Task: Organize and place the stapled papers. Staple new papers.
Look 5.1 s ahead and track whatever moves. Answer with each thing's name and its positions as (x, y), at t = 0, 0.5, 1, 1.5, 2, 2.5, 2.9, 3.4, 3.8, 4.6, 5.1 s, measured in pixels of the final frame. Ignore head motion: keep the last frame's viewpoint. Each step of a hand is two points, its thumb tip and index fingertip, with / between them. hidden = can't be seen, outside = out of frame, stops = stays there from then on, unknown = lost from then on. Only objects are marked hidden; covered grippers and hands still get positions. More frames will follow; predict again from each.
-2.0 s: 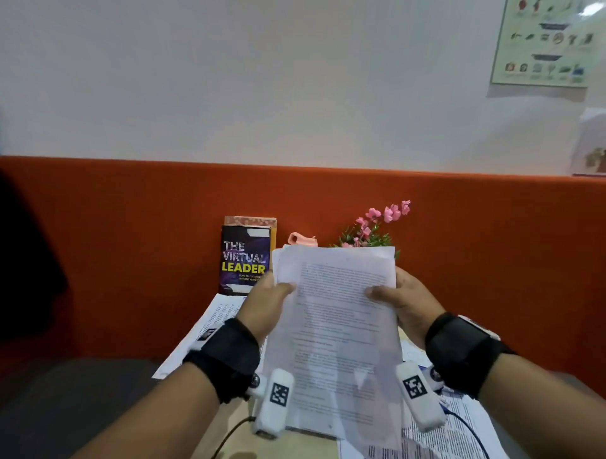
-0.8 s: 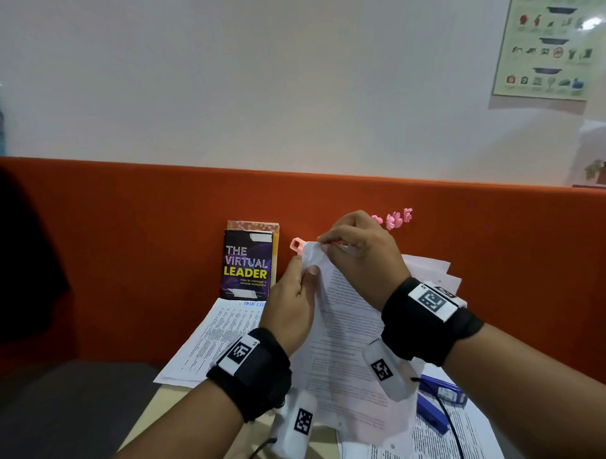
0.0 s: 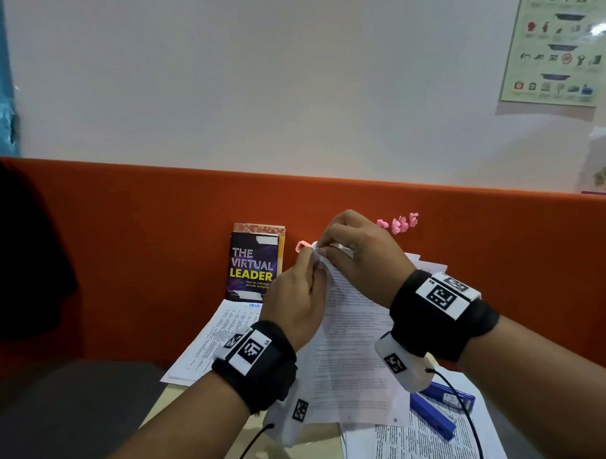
set of sheets printed with paragraphs: (356, 341) (355, 339) (357, 341) (347, 336) (314, 329) (320, 336) (352, 355) (363, 376) (359, 377) (264, 338) (248, 342)
blue stapler: (436, 403) (436, 403) (436, 403) (436, 403) (421, 398) (432, 292) (378, 221) (354, 233) (358, 227) (401, 346) (403, 384)
left hand: (323, 261)/(324, 266) (321, 262)/(319, 271) (320, 268)/(319, 279) (299, 272)/(297, 283) (266, 276)/(264, 287) (277, 285)/(275, 292) (315, 296)/(312, 300) (330, 307)/(325, 310) (329, 301)/(325, 302) (224, 290)/(226, 292) (209, 313)/(206, 316)
right hand: (320, 247)/(317, 249) (325, 238)/(328, 248) (327, 237)/(328, 238) (354, 235)/(356, 237) (400, 408)/(418, 376) (434, 288)/(425, 285) (381, 194)/(375, 204) (362, 185)/(354, 222) (368, 187)/(356, 207) (375, 302)/(385, 329) (363, 348)/(379, 369)

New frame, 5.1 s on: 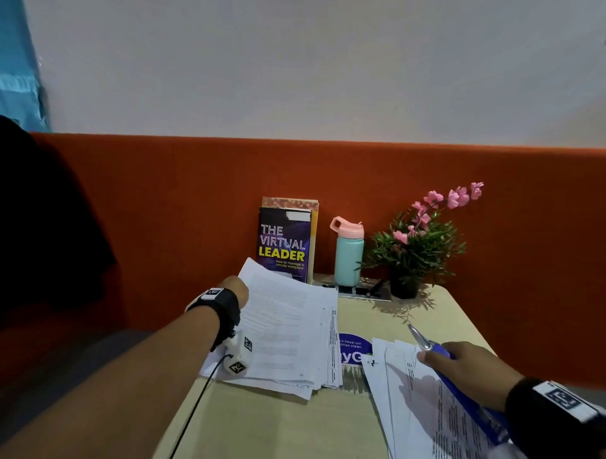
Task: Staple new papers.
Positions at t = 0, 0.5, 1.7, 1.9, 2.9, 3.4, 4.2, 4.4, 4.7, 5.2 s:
blue stapler: (464, 393) (467, 395) (548, 402) (549, 405) (473, 440) (443, 431) hidden hidden hidden (417, 398)
set of sheets printed with dense tables: (440, 407) (440, 407) outside (481, 454) outside outside outside outside outside outside
left hand: (238, 294)/(236, 297) (363, 320)/(352, 316) (434, 360)/(430, 351) (409, 342)/(403, 335) (380, 345)/(379, 343) (386, 344)/(381, 344) (378, 353)/(378, 352) (377, 350)/(378, 348) (375, 348)/(375, 348) (394, 345)/(378, 340)
right hand: (415, 348)/(434, 373) (425, 362)/(444, 381) (494, 341)/(489, 356) (485, 342)/(491, 359) (421, 385)/(417, 368) (411, 390)/(394, 373) (402, 382)/(375, 353) (410, 383)/(377, 351) (402, 377)/(373, 347) (410, 379)/(388, 354)

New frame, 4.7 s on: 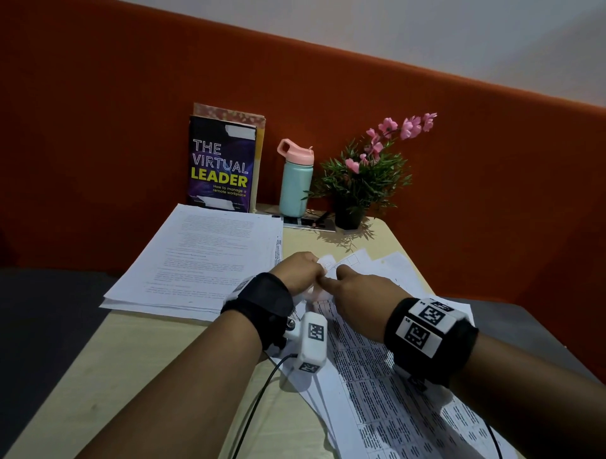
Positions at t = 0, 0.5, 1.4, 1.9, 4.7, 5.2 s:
left hand: (321, 272)/(322, 272) (342, 268)/(323, 266) (333, 272)/(337, 274) (333, 272)/(335, 276) unknown
right hand: (347, 297)/(320, 271) (355, 298)/(335, 276) (353, 295)/(333, 276) (355, 297)/(329, 274) unknown

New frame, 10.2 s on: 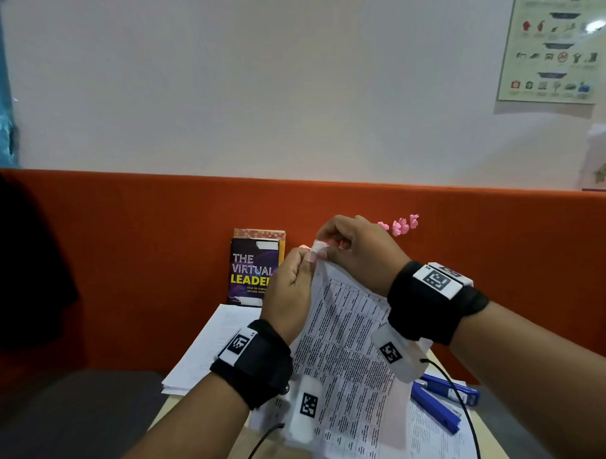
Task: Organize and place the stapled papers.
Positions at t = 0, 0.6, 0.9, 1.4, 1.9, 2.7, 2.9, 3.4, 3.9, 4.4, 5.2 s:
set of sheets printed with dense tables: (350, 350) (353, 345) (346, 348) (339, 342) (332, 318) (326, 332) (318, 337) (337, 351) (347, 358) (347, 357) (319, 355)
left hand: (311, 252)/(320, 267) (316, 269)/(315, 280) (300, 273)/(303, 275) (288, 284)/(290, 296) (275, 282)/(278, 294) (273, 293)/(272, 294) (260, 292)/(259, 299) (288, 298)/(289, 302) (305, 299)/(303, 312) (304, 296)/(304, 311) (268, 310)/(266, 304)
right hand: (317, 249)/(317, 241) (322, 238)/(330, 245) (331, 251)/(338, 251) (332, 258)/(344, 246) (367, 268)/(362, 251) (384, 272)/(387, 270) (391, 355)/(403, 353) (341, 237)/(335, 213) (319, 246)/(306, 235) (315, 250)/(306, 233) (403, 402)/(418, 373)

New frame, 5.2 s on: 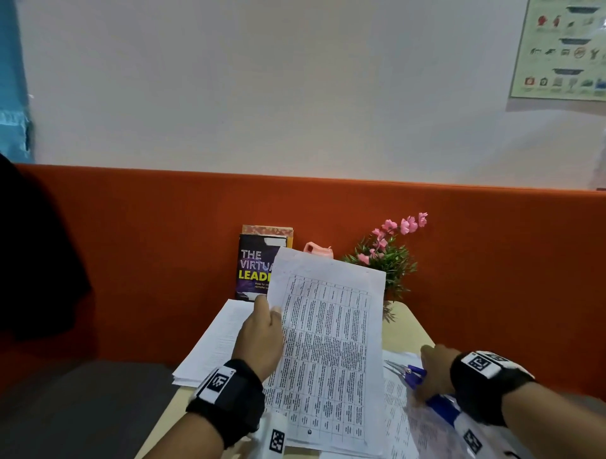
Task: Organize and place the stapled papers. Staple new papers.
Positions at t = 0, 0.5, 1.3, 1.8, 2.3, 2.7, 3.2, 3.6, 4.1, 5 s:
blue stapler: (436, 396) (443, 322) (378, 236) (370, 246) (371, 248) (389, 236) (401, 358) (397, 366) (404, 372) (395, 372)
set of sheets printed with dense tables: (327, 350) (332, 358) (377, 375) (377, 378) (379, 386) (373, 376) (262, 329) (263, 343) (251, 340) (251, 340)
set of sheets with sparse print: (421, 421) (421, 421) (421, 421) (421, 421) (421, 421) (421, 421) (421, 421) (421, 421) (395, 397) (413, 430)
left hand: (276, 304)/(275, 299) (285, 308)/(285, 309) (339, 320)/(337, 317) (340, 328)/(338, 321) (355, 341)/(343, 328) (326, 328)/(325, 327) (224, 299)/(230, 301) (236, 310)/(227, 295) (377, 361)/(343, 337) (360, 352)/(349, 339)
right hand: (410, 398)/(425, 371) (433, 310)/(433, 316) (387, 191)/(378, 224) (378, 206)/(377, 239) (378, 207)/(375, 242) (406, 195)/(395, 217) (372, 326)/(390, 351) (369, 333)/(388, 358) (386, 338)/(396, 349) (375, 339)/(383, 329)

